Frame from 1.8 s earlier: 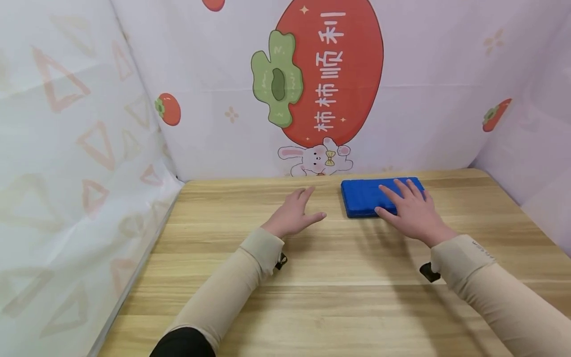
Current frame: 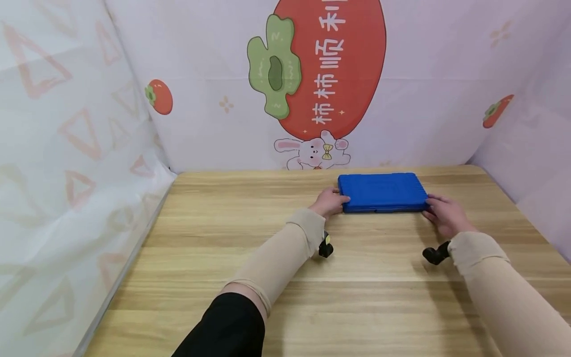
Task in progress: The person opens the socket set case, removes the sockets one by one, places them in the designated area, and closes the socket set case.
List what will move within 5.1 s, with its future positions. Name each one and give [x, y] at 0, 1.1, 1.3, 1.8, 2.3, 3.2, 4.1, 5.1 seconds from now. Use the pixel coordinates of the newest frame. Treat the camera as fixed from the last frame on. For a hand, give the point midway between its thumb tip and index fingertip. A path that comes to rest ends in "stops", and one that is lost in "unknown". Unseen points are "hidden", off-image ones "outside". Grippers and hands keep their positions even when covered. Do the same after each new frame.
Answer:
blue socket set case: [383, 192] [359, 200] [352, 201] [341, 206] [332, 207] stops
left hand: [345, 194] [320, 202] [313, 205] [301, 209] [291, 211] [303, 194] [320, 214] [320, 212]
right hand: [432, 197] [407, 207] [398, 208] [384, 211] [375, 213] [371, 234] [342, 236] [341, 227]

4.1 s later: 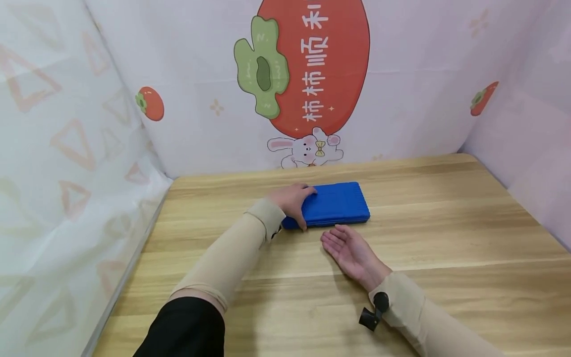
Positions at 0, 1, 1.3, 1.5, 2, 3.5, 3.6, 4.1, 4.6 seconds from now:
blue socket set case: [326, 205] [326, 204] [325, 205] [325, 207] [325, 207] [318, 197] [317, 196] [316, 201] [313, 204]
left hand: [314, 210] [314, 208] [314, 209] [314, 210] [305, 210] [290, 171] [284, 169] [277, 166] [280, 170]
right hand: [336, 231] [335, 222] [334, 224] [334, 224] [332, 221] [348, 209] [348, 210] [343, 217] [343, 221]

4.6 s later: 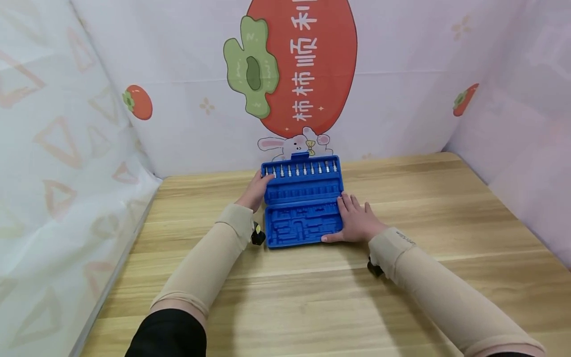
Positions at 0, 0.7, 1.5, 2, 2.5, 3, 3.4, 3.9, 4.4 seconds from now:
blue socket set case: [303, 202] [303, 209] [304, 213] [304, 214] [303, 214] [303, 214] [303, 214] [303, 215] [301, 220]
small silver bit socket: [267, 173] [267, 184] [267, 190] stops
small silver bit socket: [275, 173] [274, 184] [274, 188] [273, 189] stops
left hand: [271, 169] [277, 191] [272, 213] unknown

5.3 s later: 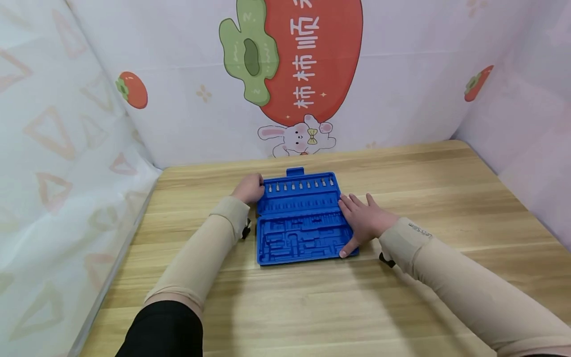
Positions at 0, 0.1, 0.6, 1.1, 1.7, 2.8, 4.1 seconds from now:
blue socket set case: [302, 216] [301, 216] [304, 214] [315, 208] stops
small silver bit socket: [270, 188] [270, 188] [273, 187] [283, 183] stops
left hand: [262, 188] [261, 187] [265, 182] [258, 177] [257, 183] [259, 183] [277, 170]

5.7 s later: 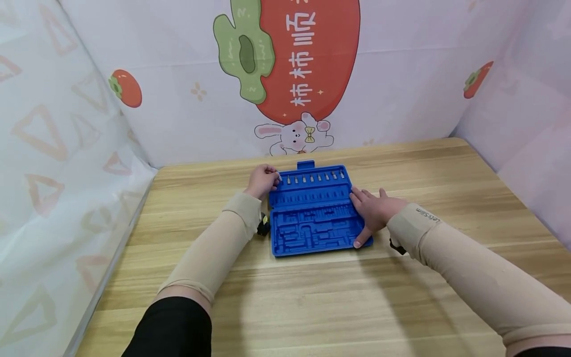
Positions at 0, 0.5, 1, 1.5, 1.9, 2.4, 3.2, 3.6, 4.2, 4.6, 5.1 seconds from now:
small silver bit socket: [279, 178] [275, 175] [260, 175] [251, 182] [252, 185] [254, 187] [256, 186] [259, 187] hidden hidden hidden
left hand: [278, 174] [272, 169] [258, 168] [250, 177] [251, 180] [254, 182] stops

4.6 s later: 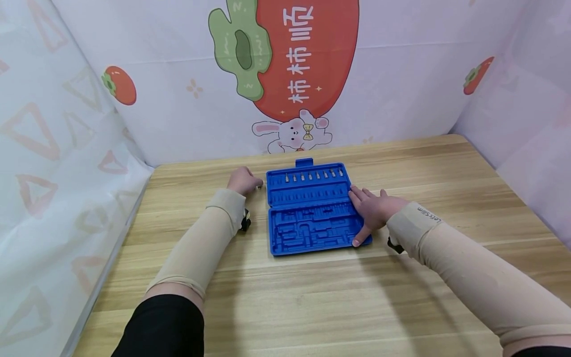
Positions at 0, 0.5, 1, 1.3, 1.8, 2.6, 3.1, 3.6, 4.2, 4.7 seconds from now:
left hand: [255, 184] [253, 183] [257, 183] [254, 183] [252, 183] [268, 168] [281, 167] [291, 168] stops

